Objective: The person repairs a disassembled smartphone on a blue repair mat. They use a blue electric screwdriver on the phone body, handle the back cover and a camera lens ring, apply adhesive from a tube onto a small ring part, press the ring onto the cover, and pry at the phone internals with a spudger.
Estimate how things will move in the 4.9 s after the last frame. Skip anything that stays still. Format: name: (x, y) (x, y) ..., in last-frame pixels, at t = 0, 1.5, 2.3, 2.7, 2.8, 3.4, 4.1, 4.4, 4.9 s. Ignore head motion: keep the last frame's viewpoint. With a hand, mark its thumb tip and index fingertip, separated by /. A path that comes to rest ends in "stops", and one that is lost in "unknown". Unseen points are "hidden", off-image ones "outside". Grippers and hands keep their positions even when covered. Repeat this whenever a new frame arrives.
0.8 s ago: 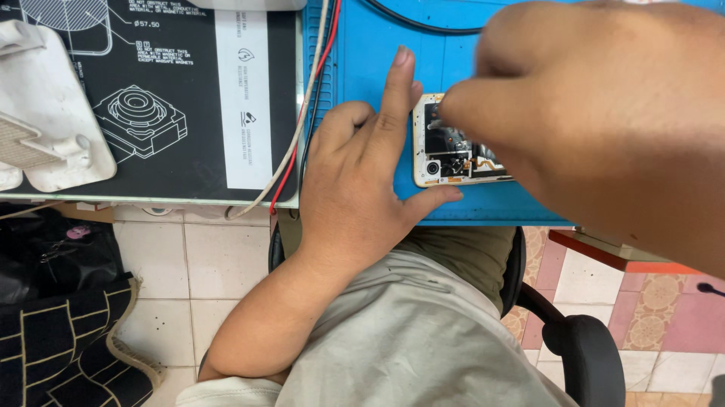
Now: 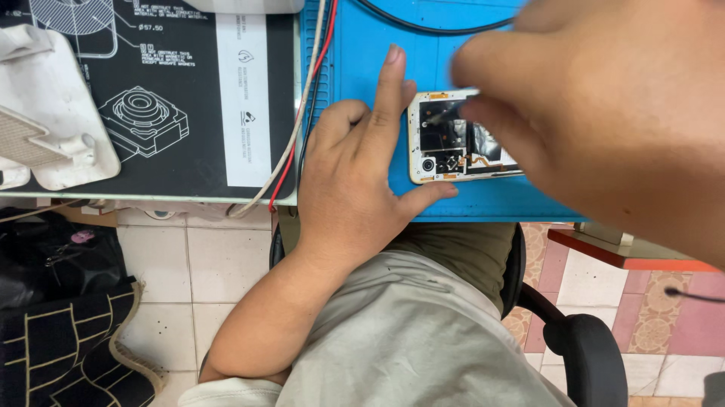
slim dark gray screwdriver: (455, 106) (543, 107) (497, 128) (476, 138) (490, 137) (527, 147) hidden hidden hidden
left hand: (447, 199)/(386, 50) (452, 199)/(403, 56) (450, 198)/(400, 55) (449, 193)/(437, 149) (450, 191)/(441, 131) (450, 194)/(418, 80) (448, 181)/(421, 80) (442, 180)/(420, 81) (445, 193)/(415, 86)
right hand: (485, 116)/(454, 82) (575, 101)/(582, 80) (521, 122)/(517, 84) (521, 141)/(523, 99) (508, 144)/(521, 96) (537, 157)/(542, 128) (502, 187)/(512, 180) (506, 166)/(478, 134) (489, 187)/(454, 146)

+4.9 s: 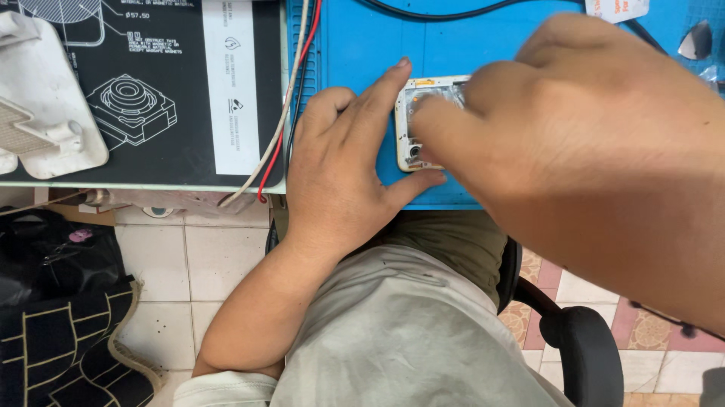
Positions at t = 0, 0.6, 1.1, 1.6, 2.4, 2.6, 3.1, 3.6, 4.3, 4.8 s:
slim dark gray screwdriver: hidden (457, 148) (479, 151) (475, 152) (469, 154) (507, 149) (505, 147) (503, 151) (499, 155) (497, 155)
right hand: (474, 170)/(438, 128) (496, 161)/(489, 137) (502, 154)/(502, 135) (474, 181)/(464, 140) (518, 167)/(500, 146) (532, 153)/(527, 130) (533, 151)/(528, 127) (540, 195)/(519, 172) (535, 172)/(522, 147) (529, 167)/(543, 153)

